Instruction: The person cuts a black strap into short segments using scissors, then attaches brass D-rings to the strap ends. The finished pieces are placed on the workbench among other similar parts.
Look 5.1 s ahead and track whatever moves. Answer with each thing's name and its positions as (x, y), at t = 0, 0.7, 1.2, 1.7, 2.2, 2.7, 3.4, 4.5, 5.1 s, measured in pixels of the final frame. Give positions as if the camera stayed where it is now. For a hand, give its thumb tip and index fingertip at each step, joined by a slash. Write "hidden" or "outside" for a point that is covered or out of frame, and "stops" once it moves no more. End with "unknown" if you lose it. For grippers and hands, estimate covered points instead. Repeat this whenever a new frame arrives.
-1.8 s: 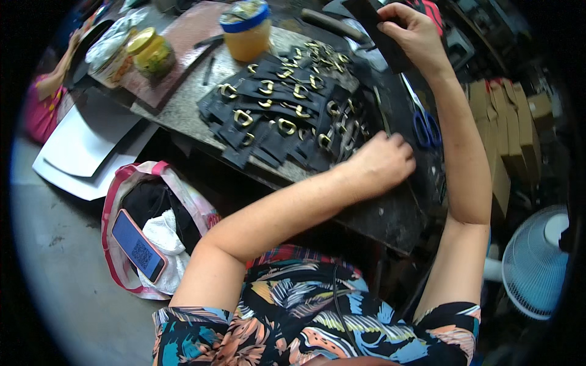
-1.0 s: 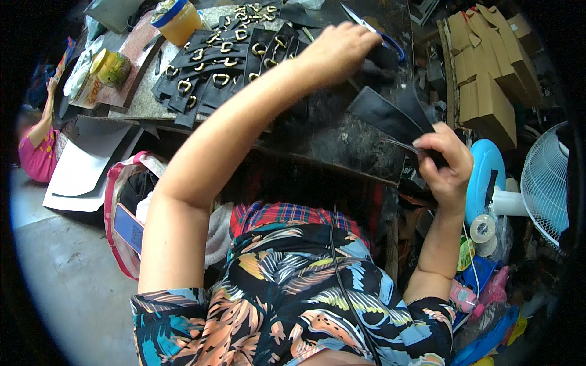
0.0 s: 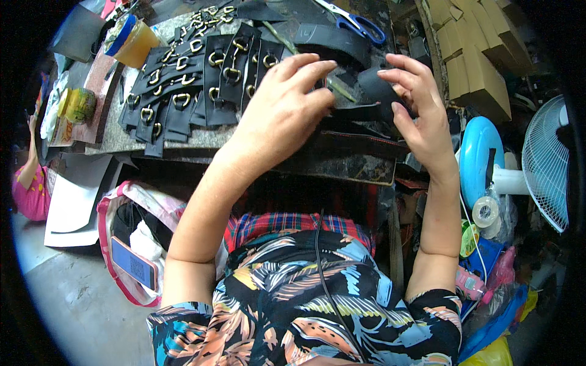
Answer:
black leather strap: (364, 145) (364, 145) (364, 145) (364, 145) (354, 169) (351, 131) (354, 137) (346, 136) (348, 139)
black leather strap: (377, 84) (358, 96) (346, 79) (344, 63) (344, 63) (344, 63) (321, 79) (330, 80) (330, 80)
left hand: (323, 109)/(325, 101) (338, 90)/(350, 62) (314, 79)/(322, 51) (315, 107)/(320, 88) (318, 178)/(327, 145) (315, 152)/(314, 121) (320, 157)/(320, 125) (321, 149)/(311, 105) (310, 152)/(302, 128)
right hand: (397, 107)/(382, 79) (364, 89)/(365, 76) (372, 82)/(375, 69) (398, 166)/(412, 145) (388, 174)/(394, 165) (385, 91)/(389, 83) (368, 105)/(373, 91) (360, 22)/(372, 12) (376, 15)/(376, 19)

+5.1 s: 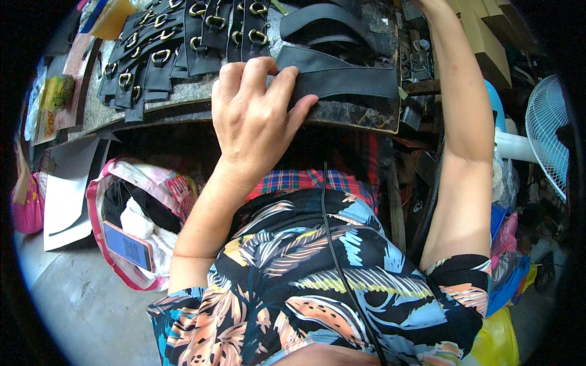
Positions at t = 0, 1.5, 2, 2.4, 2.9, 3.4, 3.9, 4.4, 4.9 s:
blue-handled scissors: hidden (361, 185) (360, 179) (354, 175) (355, 169) (437, 89) (406, 92) (357, 160) (353, 160)
black leather strap: (344, 83) (345, 104) (348, 97) (340, 95) (339, 96) (337, 115) (324, 113) (297, 93) (295, 101)
left hand: (302, 99)/(292, 72) (312, 109)/(313, 80) (309, 93)/(305, 63) (308, 91)/(306, 65) (307, 91)/(304, 64) (281, 100)/(282, 74) (320, 120)/(317, 106) (294, 93)/(291, 85) (292, 93)/(291, 87)
right hand: outside (375, 219)/(357, 202) (369, 209)/(355, 195) (360, 204)/(353, 192) (350, 198)/(357, 189) (387, 121)/(404, 101) (357, 134)/(375, 115) (352, 193)/(359, 171) (352, 194)/(356, 174)

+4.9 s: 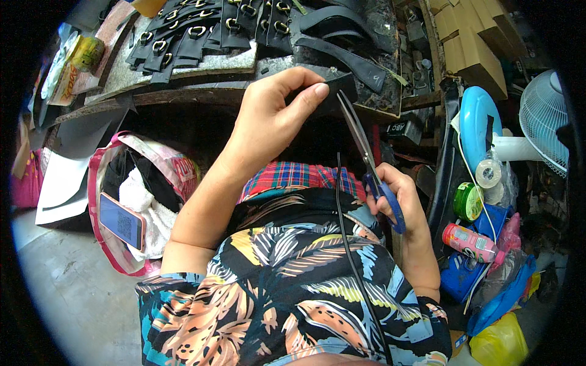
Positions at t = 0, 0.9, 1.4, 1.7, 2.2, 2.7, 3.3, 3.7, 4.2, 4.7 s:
blue-handled scissors: (371, 168) (362, 170) (441, 104) (403, 69) (412, 58) (509, 112) (447, 97) (367, 178) (369, 178) (366, 173)
black leather strap: (331, 94) (332, 99) (358, 103) (367, 87) (331, 64) stops
black leather strap: (344, 55) (344, 55) (344, 55) (344, 55) (360, 56) (409, 76) (359, 106) (356, 99) (361, 98) (361, 96)
left hand: (325, 91)/(323, 88) (327, 98)/(325, 99) (330, 103)/(348, 89) (345, 87)/(363, 72) (337, 93)/(367, 76) (332, 67)/(345, 46) (325, 109)/(324, 91) (321, 102)/(323, 91) (324, 98)/(331, 95) (327, 97)/(333, 102)
right hand: (366, 203)/(370, 187) (354, 203)/(364, 196) (411, 132)/(423, 124) (386, 91)/(406, 84) (393, 79)/(408, 64) (458, 119)/(470, 94) (411, 114)/(430, 105) (369, 212)/(366, 200) (371, 209)/(366, 202) (358, 206)/(374, 199)

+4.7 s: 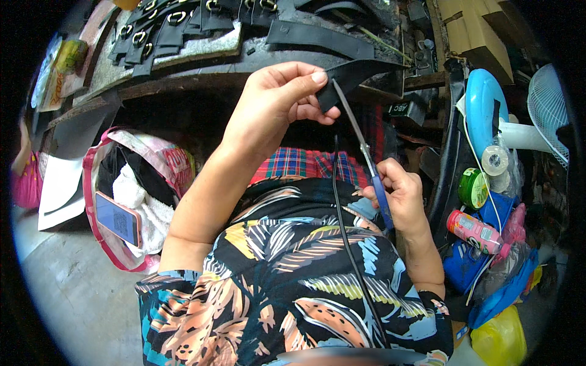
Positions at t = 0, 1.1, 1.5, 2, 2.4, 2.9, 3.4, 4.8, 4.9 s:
blue-handled scissors: (367, 156) (428, 87) (449, 99) (450, 102) (385, 156) (377, 155) (380, 154) (462, 87) (460, 82)
black leather strap: (357, 72) (366, 127) (362, 125) (352, 95) (347, 78) (365, 69) (377, 83) (268, 16) (300, 26)
left hand: (320, 74)/(327, 79) (364, 130)/(370, 123) (364, 109)/(367, 100) (324, 81)/(328, 68) (314, 63)/(325, 64) (324, 72)/(335, 71) (327, 74)/(336, 81) (262, 22)/outside (290, 35)/(303, 11)
right hand: (359, 191)/(375, 182) (387, 122)/(393, 97) (379, 134)/(403, 107) (396, 132)/(426, 113) (389, 210)/(379, 176) (390, 193)/(375, 186) (394, 191)/(377, 187) (456, 116)/(445, 112) (453, 108)/(445, 105)

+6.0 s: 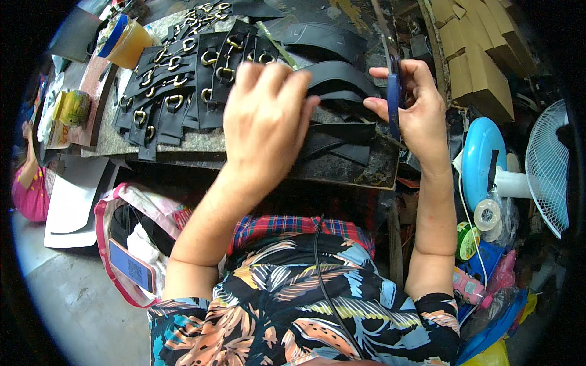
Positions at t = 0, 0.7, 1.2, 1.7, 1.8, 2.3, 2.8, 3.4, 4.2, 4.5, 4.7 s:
blue-handled scissors: (393, 69) (435, 77) (386, 227) (378, 238) (378, 236) (373, 240) (374, 232) (425, 234) (430, 201) (371, 234) (373, 239)
black leather strap: (337, 74) (352, 118) (367, 161) (378, 173) (376, 170) (369, 167) (367, 172) (377, 188) (366, 204) (339, 170) (342, 172)
left hand: (313, 107)/(312, 80) (335, 135)/(348, 100) (352, 170)/(356, 141) (351, 178)/(361, 154) (351, 177)/(361, 152) (346, 174)/(354, 156) (347, 175)/(352, 161) (358, 196)/(364, 182) (348, 211)/(351, 190) (329, 169)/(334, 156) (331, 173)/(333, 156)
right hand: (372, 98)/(391, 72) (399, 128)/(417, 84) (374, 274)/(381, 241) (371, 278)/(370, 256) (366, 274)/(371, 254) (367, 279)/(369, 257) (358, 267)/(372, 256) (400, 279)/(402, 236) (375, 237)/(401, 207) (364, 279)/(368, 246) (372, 284)/(370, 252)

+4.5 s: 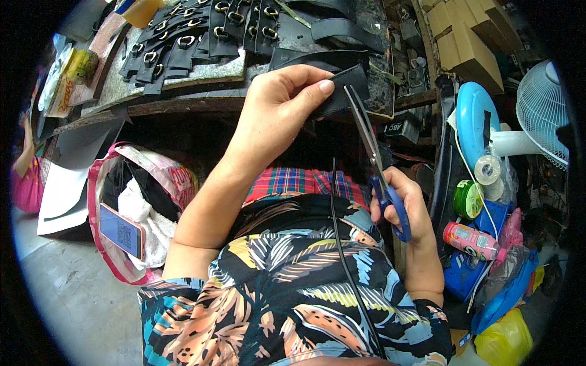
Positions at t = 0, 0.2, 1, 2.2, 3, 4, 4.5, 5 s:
blue-handled scissors: (377, 168) (381, 173) (381, 175) (456, 117) (386, 183) (383, 178) (428, 109) (382, 148)
black leather strap: (341, 92) (343, 95) (348, 101) (365, 122) (372, 107) (359, 104) (375, 150) (336, 104)
left hand: (332, 87)/(334, 83) (334, 92)/(333, 83) (343, 93)/(346, 96) (321, 102)/(322, 97) (348, 105)/(347, 96) (343, 101)/(348, 101) (371, 164)/(376, 144) (325, 102)/(329, 97)
right hand: (377, 214)/(375, 188) (388, 215)/(378, 195) (368, 209)/(381, 198) (411, 131)/(431, 120) (395, 224)/(378, 212) (376, 215)/(384, 205) (385, 154)/(404, 127) (385, 194)/(378, 171)

